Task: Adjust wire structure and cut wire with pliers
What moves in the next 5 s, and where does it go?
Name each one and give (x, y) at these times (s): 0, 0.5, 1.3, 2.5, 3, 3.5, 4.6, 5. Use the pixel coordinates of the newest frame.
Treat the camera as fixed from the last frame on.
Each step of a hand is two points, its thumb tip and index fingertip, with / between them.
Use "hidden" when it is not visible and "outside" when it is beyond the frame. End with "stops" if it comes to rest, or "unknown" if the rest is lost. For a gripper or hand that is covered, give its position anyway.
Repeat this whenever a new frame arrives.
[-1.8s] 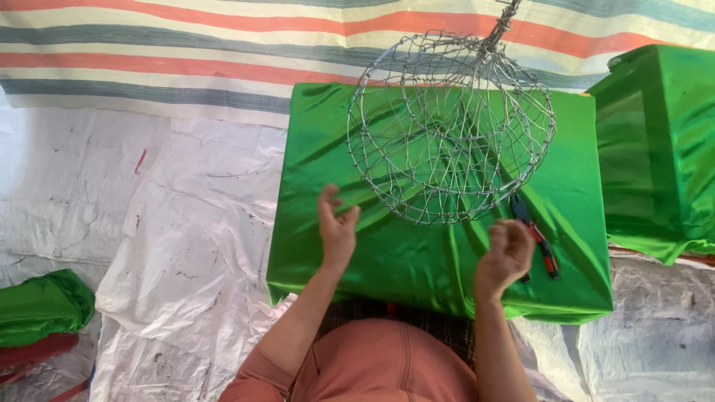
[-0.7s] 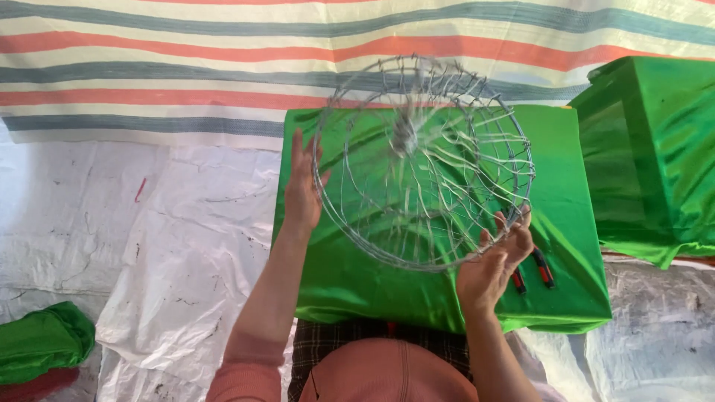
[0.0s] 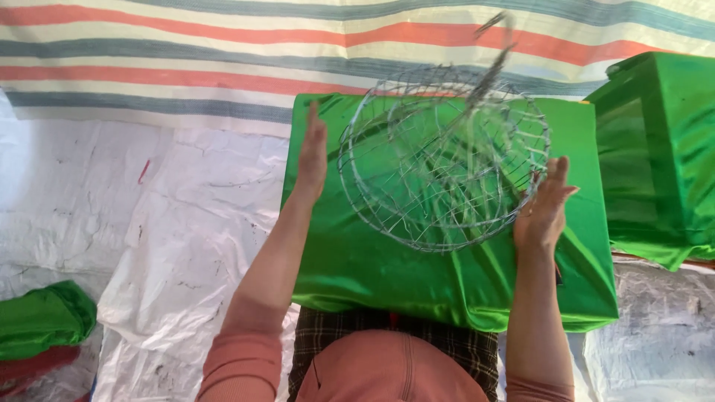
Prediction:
wire basket with hook: (445, 159) (446, 164) (450, 153) (450, 143) (449, 155) stops
left hand: (321, 124)/(312, 104) (348, 120)/(359, 111) (338, 124)/(332, 100) (355, 146)/(346, 118) (336, 218)/(321, 199) (389, 249)/(385, 227) (392, 249)/(389, 230) (393, 249)/(391, 229)
right hand: (575, 188)/(564, 158) (559, 175)/(541, 152) (597, 147)/(569, 114) (575, 120)/(565, 100) (556, 197)/(543, 198) (474, 256)/(475, 251) (463, 257)/(464, 251) (464, 256)/(465, 250)

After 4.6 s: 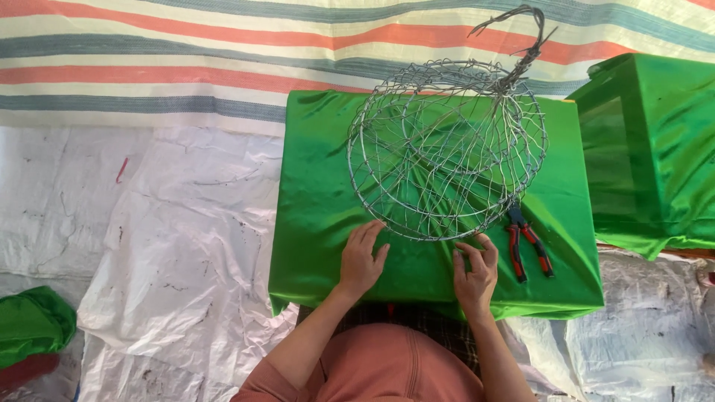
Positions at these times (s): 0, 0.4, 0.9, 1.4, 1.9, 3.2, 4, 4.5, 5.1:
left hand: (387, 245)/(384, 225) (388, 244)/(386, 224) (386, 242)/(384, 221) (385, 239)/(383, 218) (387, 240)/(386, 221) (389, 249)/(389, 229) (390, 250)/(391, 231) (392, 250)/(392, 228) (377, 231)/(372, 211)
right hand: (457, 251)/(458, 246) (458, 250)/(459, 244) (453, 249)/(454, 244) (447, 250)/(450, 244) (451, 249)/(452, 244) (450, 254)/(452, 250) (451, 256)/(452, 249) (452, 255)/(454, 247) (499, 227)/(516, 216)

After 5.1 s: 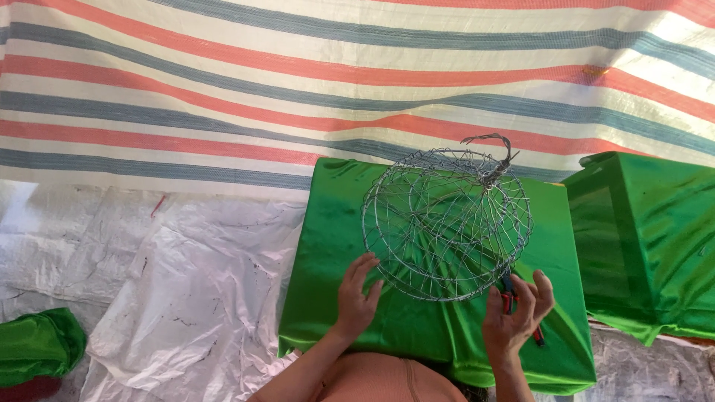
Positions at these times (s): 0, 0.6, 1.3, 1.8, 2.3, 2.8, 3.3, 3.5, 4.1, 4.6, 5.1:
wire basket with hook: (447, 223) (447, 223) (453, 224) (459, 219) (458, 221) (457, 221) (460, 214) stops
left hand: (381, 279)/(378, 260) (381, 288)/(376, 264) (384, 287)/(380, 268) (400, 265)/(387, 244) (395, 269)/(391, 251) (393, 267)/(390, 247) (375, 269)/(376, 253) (379, 262)/(380, 247) (388, 269)/(384, 255) (386, 268)/(387, 258) (418, 281)/(420, 268)
right hand: (496, 287)/(512, 277) (416, 309)/(415, 302) (418, 293)/(408, 287) (426, 298)/(428, 293) (425, 300)/(425, 295) (427, 302)/(425, 293) (437, 291)/(438, 285) (441, 292)/(444, 288) (437, 292)/(438, 289) (445, 299)/(445, 294) (454, 294)/(458, 288)

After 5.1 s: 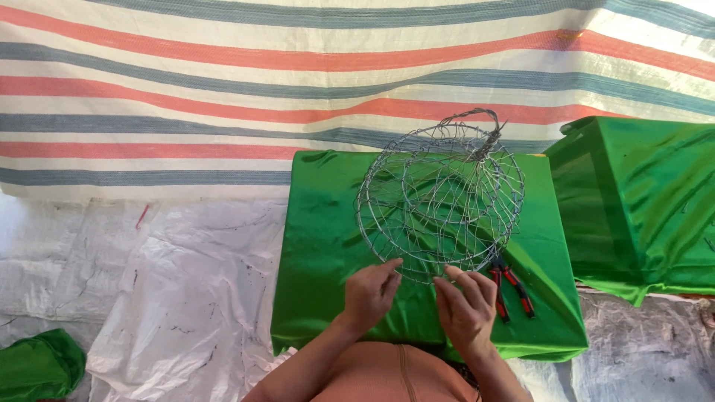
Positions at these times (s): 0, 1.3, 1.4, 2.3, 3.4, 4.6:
wire basket with hook: (441, 203) (441, 203) (441, 203) (441, 203) (439, 196) (406, 181)
left hand: (399, 275)/(401, 261) (385, 269)/(388, 259) (390, 273)/(393, 264) (419, 281)/(419, 261) (481, 142)/(479, 147) (363, 74)/(374, 86)
right hand: (435, 284)/(438, 278) (488, 276)/(493, 274) (487, 276)/(494, 269) (473, 255)/(493, 240) (511, 259)/(521, 246) (459, 254)/(482, 233)

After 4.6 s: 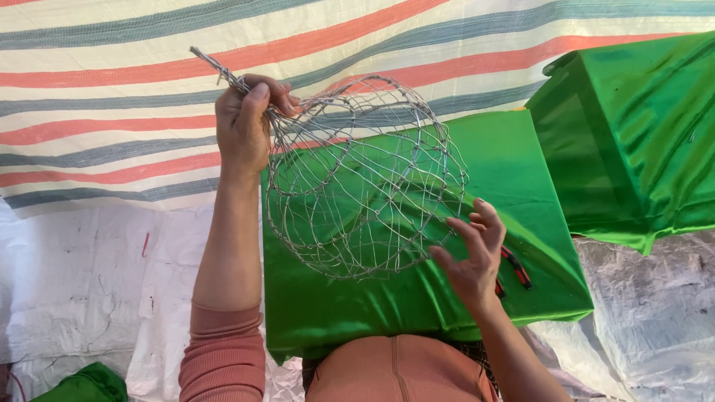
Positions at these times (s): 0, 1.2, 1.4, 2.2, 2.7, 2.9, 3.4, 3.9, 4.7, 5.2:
wire basket with hook: (363, 179) (363, 193) (363, 193) (352, 195) stops
red and black pliers: (505, 257) (505, 257) (505, 257) (484, 275) (427, 280) (419, 277) (418, 276) (418, 274) (489, 245) (484, 245)
left hand: (265, 86)/(284, 95) (413, 296)/(402, 269) (411, 290)/(392, 250) (388, 273)/(389, 257) (395, 277)/(392, 252) (398, 280)/(393, 255) (400, 278)/(392, 253) (398, 280)/(392, 253) (392, 275)/(390, 254) (393, 264)/(399, 252)
right hand: (428, 248)/(449, 222) (418, 263)/(431, 241) (472, 259)/(484, 245) (500, 294)/(474, 267) (448, 298)/(443, 283) (437, 290)/(439, 283) (434, 289)/(440, 281) (435, 286)/(439, 282) (490, 271)/(498, 261) (433, 262)/(434, 256)

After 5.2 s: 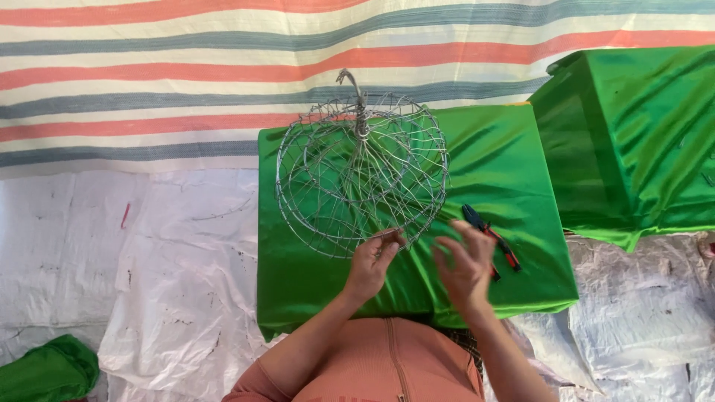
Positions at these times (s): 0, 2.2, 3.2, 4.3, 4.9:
thin bent piece of wire: hidden (670, 342) (530, 191) (516, 156) (531, 169)
left hand: (396, 244)/(403, 234) (400, 250)/(408, 244) (396, 252)/(398, 232) (387, 251)/(383, 240) (388, 246)/(381, 240)
right hand: (435, 246)/(437, 240) (674, 372)/(688, 391) (483, 180)/(486, 167) (494, 175)/(516, 138) (416, 234)/(421, 221)

